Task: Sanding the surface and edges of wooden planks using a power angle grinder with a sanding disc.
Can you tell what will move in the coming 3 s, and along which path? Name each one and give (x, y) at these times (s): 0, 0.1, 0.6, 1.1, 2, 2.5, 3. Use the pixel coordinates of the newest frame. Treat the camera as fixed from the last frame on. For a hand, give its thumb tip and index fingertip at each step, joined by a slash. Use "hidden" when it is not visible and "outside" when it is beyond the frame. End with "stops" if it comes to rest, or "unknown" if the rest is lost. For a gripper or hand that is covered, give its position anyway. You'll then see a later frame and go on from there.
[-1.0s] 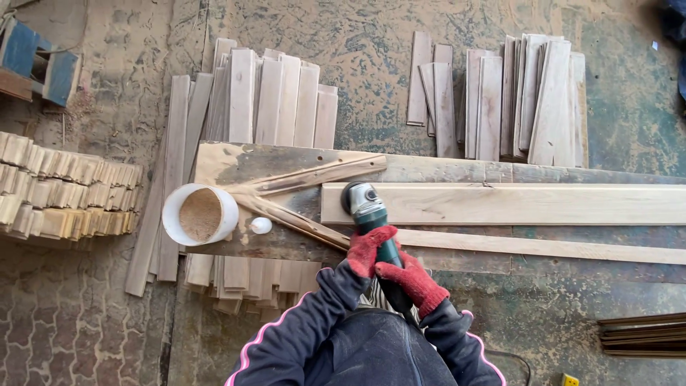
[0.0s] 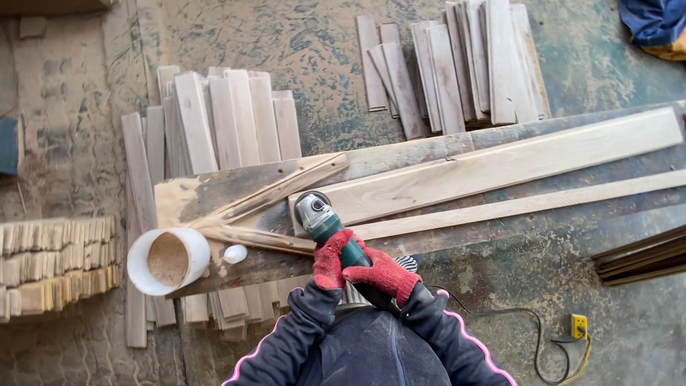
teal angle grinder with sanding disc: (341, 244) (354, 241) (451, 217) (421, 220) (431, 221) (457, 211) (408, 222)
left hand: (357, 228)/(350, 231) (370, 225)/(362, 227) (473, 219)/(462, 210) (439, 212)/(430, 212) (452, 211)/(434, 216) (473, 207)/(464, 205) (422, 212)/(412, 214)
right hand: (339, 276)/(349, 267) (352, 272)/(362, 265) (444, 245)/(446, 243) (427, 251)/(429, 247) (440, 257)/(442, 252) (456, 241)/(458, 243) (420, 254)/(423, 249)

